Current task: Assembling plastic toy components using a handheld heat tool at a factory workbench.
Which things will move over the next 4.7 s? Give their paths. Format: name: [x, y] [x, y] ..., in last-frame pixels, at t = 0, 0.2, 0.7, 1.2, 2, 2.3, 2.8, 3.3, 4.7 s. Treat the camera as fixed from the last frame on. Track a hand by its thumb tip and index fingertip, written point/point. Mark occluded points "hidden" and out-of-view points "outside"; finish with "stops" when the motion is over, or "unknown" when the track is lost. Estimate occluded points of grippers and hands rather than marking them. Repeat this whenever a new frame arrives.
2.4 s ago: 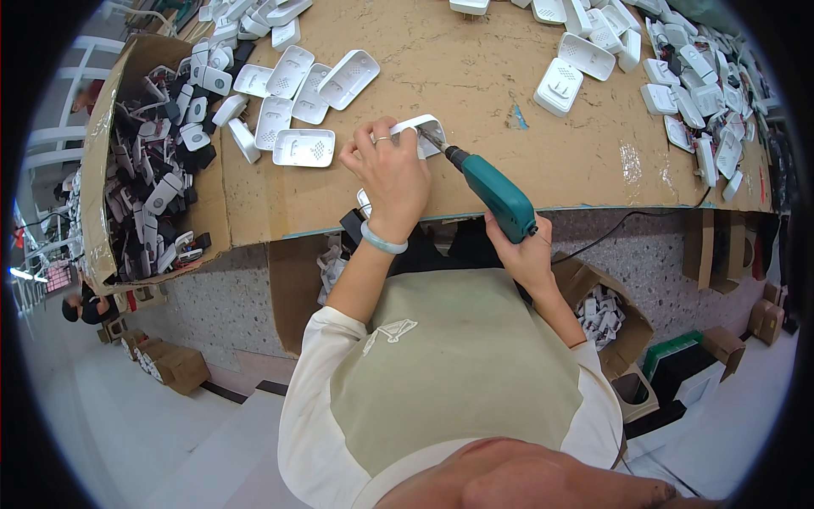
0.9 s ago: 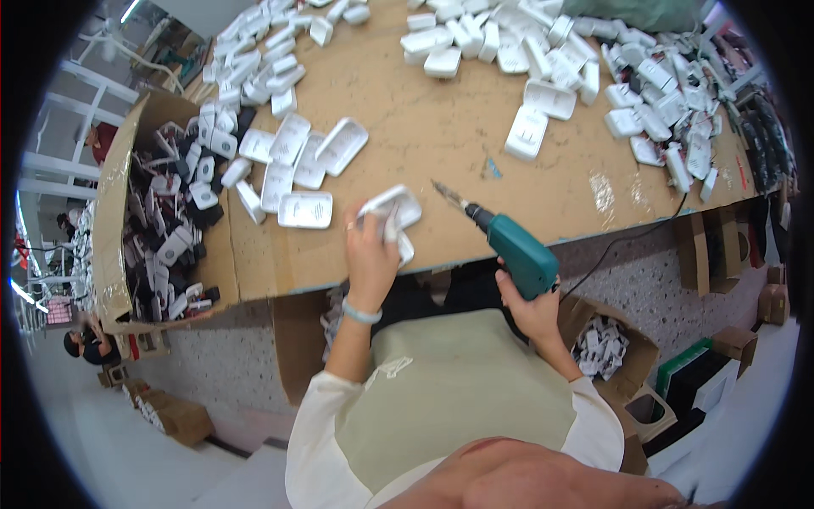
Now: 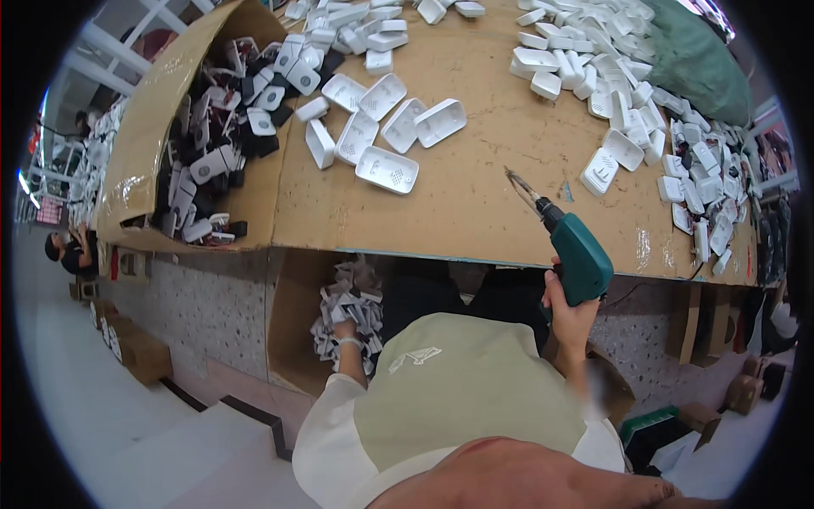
teal soldering gun: [577, 252] [591, 257] [612, 259] [611, 244] [621, 254] [620, 247] [626, 253] [627, 251] [530, 264]
white plastic casing: [387, 169] [387, 169] [482, 190] [477, 164] [477, 164] [478, 161] [480, 195] [485, 196] [474, 198]
white cover with wired battery: hidden hidden hidden hidden hidden [314, 150] [314, 150] [308, 137] [469, 252]
left hand: [346, 319]/[341, 319] [322, 243]/[303, 240] [483, 211]/[460, 184] [232, 136]/[186, 153] [335, 147]/[330, 124] [470, 176]/[473, 163] [475, 227]/[478, 205] [300, 131]/[296, 127] [461, 224]/[452, 226]
right hand: [548, 271]/[556, 255] [562, 273]/[572, 257] [579, 276]/[588, 263] [581, 260]/[588, 248] [590, 266]/[601, 251] [588, 256]/[600, 243] [591, 262]/[599, 251] [592, 258]/[600, 246] [523, 284]/[527, 272]

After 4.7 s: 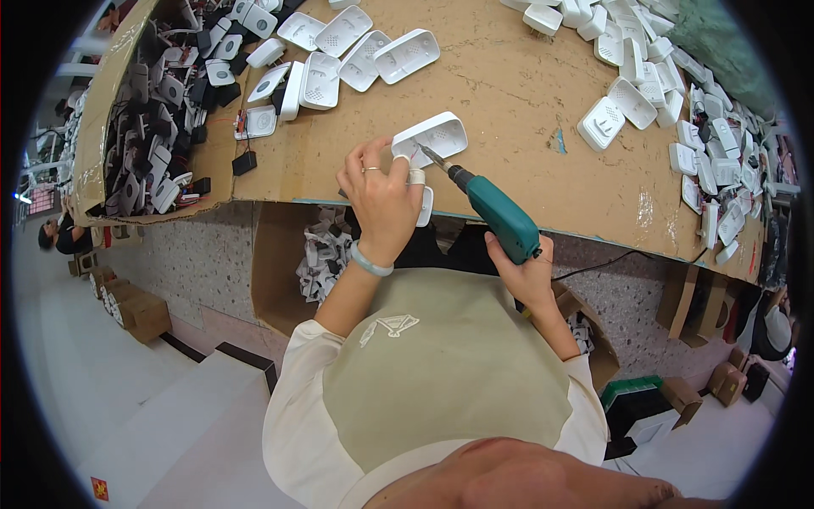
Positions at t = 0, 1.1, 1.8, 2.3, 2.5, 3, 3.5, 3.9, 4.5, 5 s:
teal soldering gun: [499, 214] [494, 212] [492, 212] [499, 217] [512, 221] [517, 227] [510, 219] [504, 215] [494, 214] [493, 213]
left hand: [414, 169]/[402, 173] [410, 174]/[403, 165] [412, 171]/[403, 172] [412, 175]/[404, 166] [413, 174]/[404, 166] [407, 176]/[401, 163] [407, 163]/[402, 150] stops

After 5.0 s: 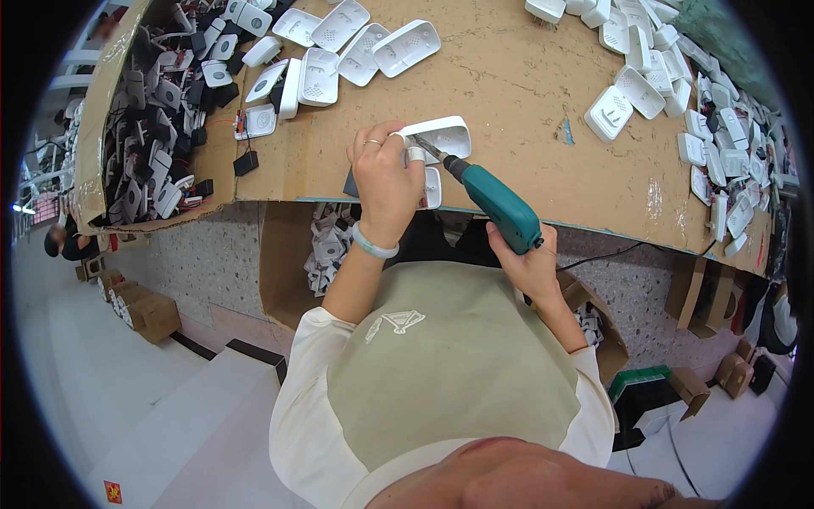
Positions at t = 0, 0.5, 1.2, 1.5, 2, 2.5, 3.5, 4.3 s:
teal soldering gun: [500, 206] [499, 205] [499, 204] [497, 203] [499, 204] [565, 225] [574, 201] [656, 195]
white plastic casing: [434, 140] [434, 138] [435, 138] [434, 137] [434, 138] [434, 138] [325, 246] hidden
left hand: [408, 151]/[403, 145] [408, 153]/[403, 146] [408, 152]/[405, 144] [408, 151]/[406, 144] [409, 152]/[407, 143] [408, 155]/[406, 143] [319, 255]/[321, 256] outside

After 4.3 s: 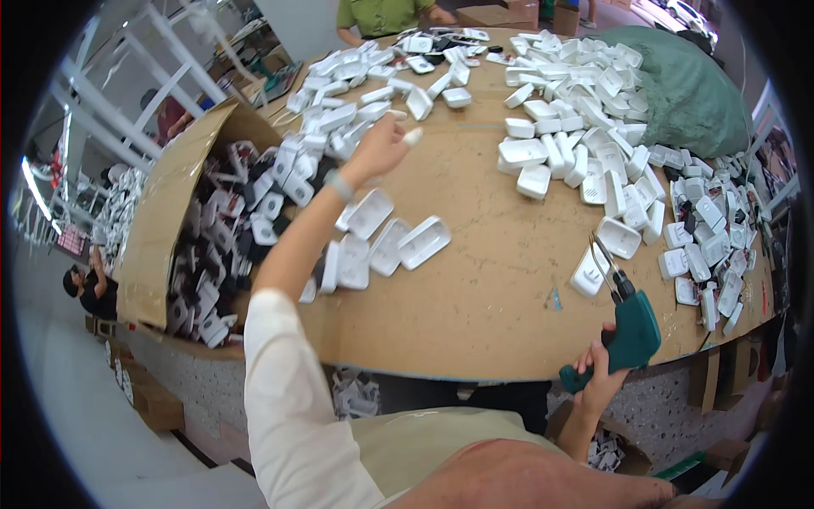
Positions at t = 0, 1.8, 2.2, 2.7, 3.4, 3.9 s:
teal soldering gun: [632, 328] [650, 345] [653, 341] [646, 334] [649, 338] [649, 329]
white plastic casing: hidden [580, 133] [543, 163] [458, 179] [458, 178] [549, 162]
left hand: [404, 138]/[389, 120] [559, 146]/[571, 141] [507, 157]/[515, 153] [413, 194]/[427, 184] [414, 198]/[431, 189] [427, 150]/[445, 132]
right hand: [596, 339]/[605, 323] [620, 351]/[628, 337] [622, 348]/[628, 334] [610, 345]/[618, 330] [613, 347]/[622, 332] [617, 336]/[624, 324]

